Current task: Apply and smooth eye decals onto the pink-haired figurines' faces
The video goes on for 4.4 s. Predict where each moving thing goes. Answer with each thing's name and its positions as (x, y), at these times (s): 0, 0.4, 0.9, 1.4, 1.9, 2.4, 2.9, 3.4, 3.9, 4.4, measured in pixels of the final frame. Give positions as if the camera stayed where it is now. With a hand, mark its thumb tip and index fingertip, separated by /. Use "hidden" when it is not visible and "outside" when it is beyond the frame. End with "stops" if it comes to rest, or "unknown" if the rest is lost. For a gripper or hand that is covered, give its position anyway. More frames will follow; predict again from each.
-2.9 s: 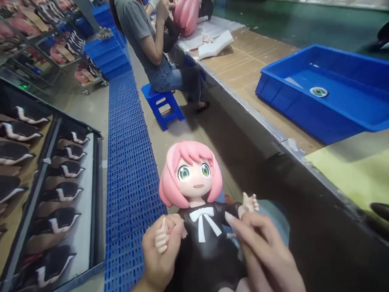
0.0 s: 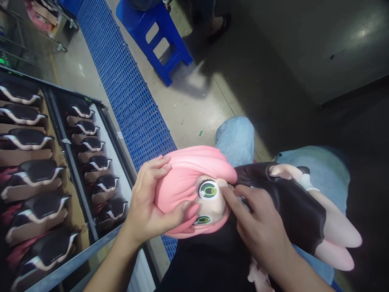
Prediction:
pink-haired figurine in black dress: (238, 207) (239, 207) (238, 207) (239, 207) (238, 208) (238, 207) (242, 200) (250, 209) (252, 205) (252, 205)
green-stained white cloth: (242, 201) (246, 205) (246, 205) (244, 202) (246, 210) (245, 209) (277, 225) (283, 215) (261, 220) (260, 211)
left hand: (187, 198)/(173, 172) (188, 199)/(174, 170) (189, 200)/(175, 170) (190, 199)/(176, 171) (190, 200)/(174, 171) (191, 200)/(174, 171) (189, 183)/(176, 169) (251, 151)/(273, 135) (251, 152)/(230, 156) (257, 154)/(231, 157)
right hand: (245, 203)/(224, 188) (248, 203)/(226, 190) (249, 203)/(228, 191) (247, 205)/(228, 192) (245, 208)/(227, 195) (245, 208)/(226, 194) (283, 195)/(266, 188) (305, 181)/(269, 179) (270, 163)/(246, 178) (261, 163)/(239, 164)

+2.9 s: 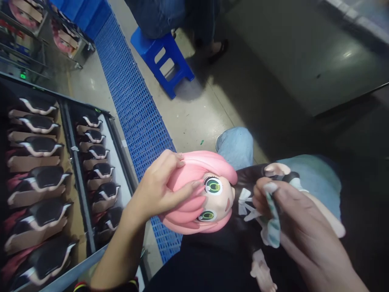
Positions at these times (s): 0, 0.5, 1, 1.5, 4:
pink-haired figurine in black dress: (243, 203) (250, 208) (252, 205) stops
green-stained white cloth: (270, 215) (268, 195) (252, 198) (250, 190) (246, 175)
left hand: (196, 182)/(185, 170) (242, 149)/(259, 140) (241, 149)/(229, 155) (245, 150)/(230, 155) (268, 142)/(238, 139)
right hand: (273, 188)/(261, 186) (278, 169)/(258, 172) (256, 159)/(242, 172) (249, 157)/(236, 161) (282, 141)/(251, 154)

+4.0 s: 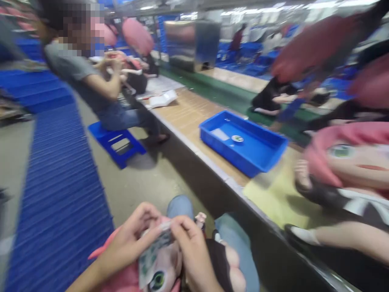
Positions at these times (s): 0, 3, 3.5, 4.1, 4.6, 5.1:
pink-haired figurine in black dress: (193, 268) hidden hidden (209, 283) (199, 291) outside
green-stained white cloth: (156, 251) outside outside outside (195, 279) (195, 286)
right hand: (170, 223)/(165, 232) outside unknown

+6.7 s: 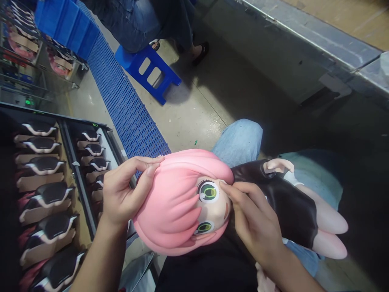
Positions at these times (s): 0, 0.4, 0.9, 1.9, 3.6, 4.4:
pink-haired figurine in black dress: (235, 209) (235, 210) (235, 209) (234, 208) (251, 207) (265, 237)
left hand: (152, 168)/(157, 176) (153, 169)/(157, 175) (153, 169)/(155, 176) (154, 169)/(157, 175) (220, 126)/(225, 124) outside

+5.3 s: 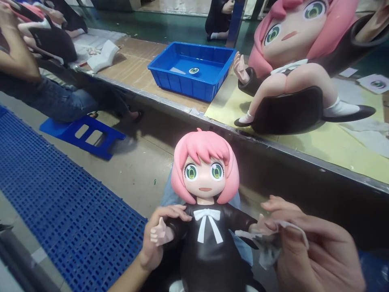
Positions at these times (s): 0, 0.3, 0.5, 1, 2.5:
green-stained white cloth: (269, 243) (249, 228) (234, 217) (220, 217) (238, 260)
left hand: (148, 243)/(176, 218) (192, 223)/(201, 198) (243, 227)/(236, 215) (232, 190)/(219, 208) outside/(254, 240)

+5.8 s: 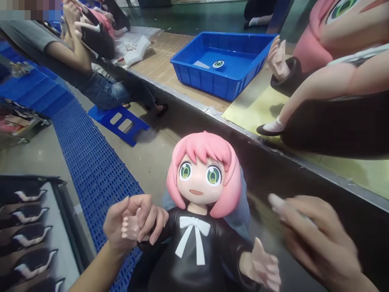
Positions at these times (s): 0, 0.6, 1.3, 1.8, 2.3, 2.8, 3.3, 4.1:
pink-haired figurine in black dress: (195, 225) (185, 227) (183, 225) stops
left hand: (131, 198)/(140, 225) (127, 200)/(133, 224) (126, 200)/(133, 224) stops

